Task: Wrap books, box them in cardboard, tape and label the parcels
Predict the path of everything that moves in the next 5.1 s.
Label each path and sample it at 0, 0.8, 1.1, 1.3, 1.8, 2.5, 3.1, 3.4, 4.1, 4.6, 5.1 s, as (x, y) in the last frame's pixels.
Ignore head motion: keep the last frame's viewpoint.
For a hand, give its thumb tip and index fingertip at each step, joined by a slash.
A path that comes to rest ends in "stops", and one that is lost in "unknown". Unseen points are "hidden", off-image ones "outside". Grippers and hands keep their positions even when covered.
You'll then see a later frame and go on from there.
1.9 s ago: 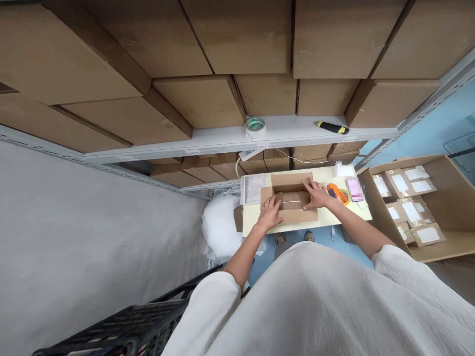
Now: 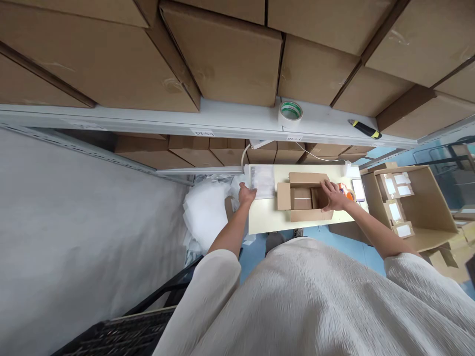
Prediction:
white wrapped books: (260, 181) (262, 180) (261, 180) (262, 179) (282, 183) (319, 190) (322, 202) stops

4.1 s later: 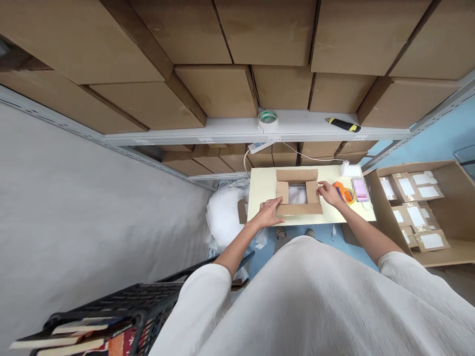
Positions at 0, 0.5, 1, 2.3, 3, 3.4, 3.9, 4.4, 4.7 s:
orange and blue tape dispenser: (344, 193) (344, 193) (344, 193) (342, 192) (342, 191) (335, 178) (302, 182) (306, 184) (312, 188)
left hand: (284, 221)/(284, 198) (278, 197)/(275, 188) (279, 197)/(271, 183) (289, 203)/(294, 195) stops
right hand: (320, 188)/(316, 184) (320, 182)/(318, 179) (318, 176)/(316, 173) (338, 196)/(340, 196) (336, 196)/(339, 196) (340, 182)/(339, 184) (307, 184)/(305, 185) (307, 196)/(309, 185) (317, 197)/(314, 185)

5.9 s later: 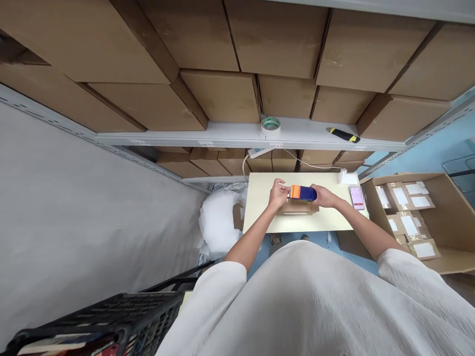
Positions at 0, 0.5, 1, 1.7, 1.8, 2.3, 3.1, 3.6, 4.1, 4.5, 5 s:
orange and blue tape dispenser: (303, 193) (301, 193) (299, 193) (292, 193) (293, 193) (293, 194) (292, 194) (292, 194) (291, 195) (292, 194) (317, 193)
left hand: (289, 190)/(285, 184) (273, 190)/(266, 185) (270, 194)/(264, 190) (275, 198)/(272, 194) (276, 198)/(272, 194) (273, 198)/(269, 193) (277, 200)/(271, 194) (274, 200)/(276, 195) (278, 204)/(278, 186) (280, 206)/(279, 190) (278, 205)/(281, 192)
right hand: (313, 202)/(310, 194) (313, 202)/(309, 194) (310, 202)/(306, 194) (301, 201)/(300, 192) (302, 201)/(300, 192) (303, 201)/(300, 193) (302, 201)/(300, 193) (303, 201)/(300, 193) (301, 201)/(299, 193) (302, 202)/(299, 193) (330, 201)/(325, 194)

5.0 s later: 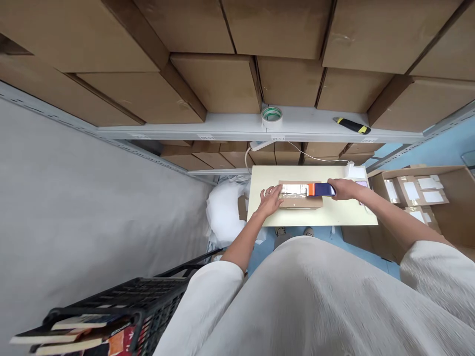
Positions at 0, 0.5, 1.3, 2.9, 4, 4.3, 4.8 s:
orange and blue tape dispenser: (321, 189) (353, 192) (332, 194) (340, 191) (342, 191) (342, 167) (310, 118)
right hand: (334, 198)/(330, 189) (365, 200)/(360, 193) (341, 202)/(336, 192) (334, 191)/(342, 194) (342, 196)/(342, 194) (344, 181)/(345, 173) (318, 125)/(316, 117)

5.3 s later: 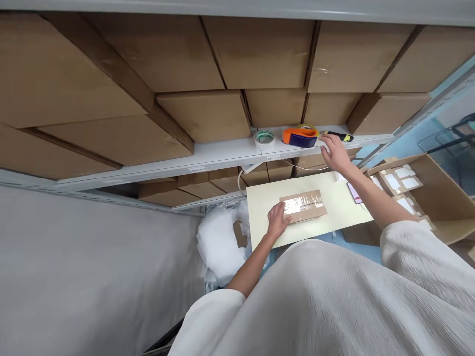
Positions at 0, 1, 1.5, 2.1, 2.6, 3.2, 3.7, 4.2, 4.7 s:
white shipping label: hidden (345, 170) (338, 167) (360, 163) (357, 163) (354, 167) (347, 169) (333, 168) (337, 168)
white label backing paper: hidden (345, 170) (337, 167) (359, 164) (355, 164) (356, 164) (358, 163) (358, 166) (347, 171)
left hand: (289, 217)/(286, 203) (332, 193)/(329, 183) (338, 201)/(336, 192) (356, 174)/(354, 170) (354, 173)/(350, 168) (347, 172)/(346, 167) (337, 173)/(335, 169) (326, 174)/(323, 170) (332, 171)/(329, 167)
right hand: (321, 149)/(316, 138) (343, 177)/(342, 177) (336, 174)/(338, 173) (355, 167)/(357, 168) (355, 166)/(357, 168) (358, 167)/(360, 170) (364, 166)/(363, 167) (370, 166)/(367, 165) (360, 174)/(358, 175)

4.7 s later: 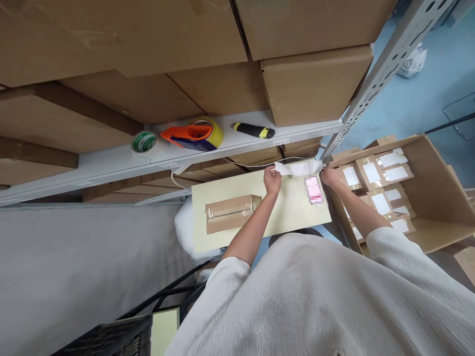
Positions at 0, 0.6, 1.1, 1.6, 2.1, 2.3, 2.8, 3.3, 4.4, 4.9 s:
small cardboard box: (232, 214) (232, 214) (232, 214) (232, 214) (232, 214) (232, 214) (232, 214) (232, 214) (238, 219) (271, 217)
white shipping label: (283, 169) (269, 177) (236, 212) (223, 221) (229, 217) (230, 218) (231, 217) (227, 220) (237, 219) (270, 219)
left hand: (278, 172)/(275, 167) (265, 181)/(260, 175) (223, 211)/(217, 205) (212, 223)/(207, 218) (216, 225)/(216, 219) (218, 226)/(218, 219) (218, 225)/(219, 217) (227, 233)/(230, 216) (229, 235)/(220, 217) (260, 234)/(253, 215)
right hand: (322, 172)/(322, 172) (291, 188)/(288, 180) (248, 206)/(254, 203) (230, 221)/(240, 215) (245, 215)/(245, 203) (246, 214)/(244, 204) (248, 214)/(245, 203) (230, 231)/(231, 215) (250, 227)/(254, 210) (280, 233)/(291, 215)

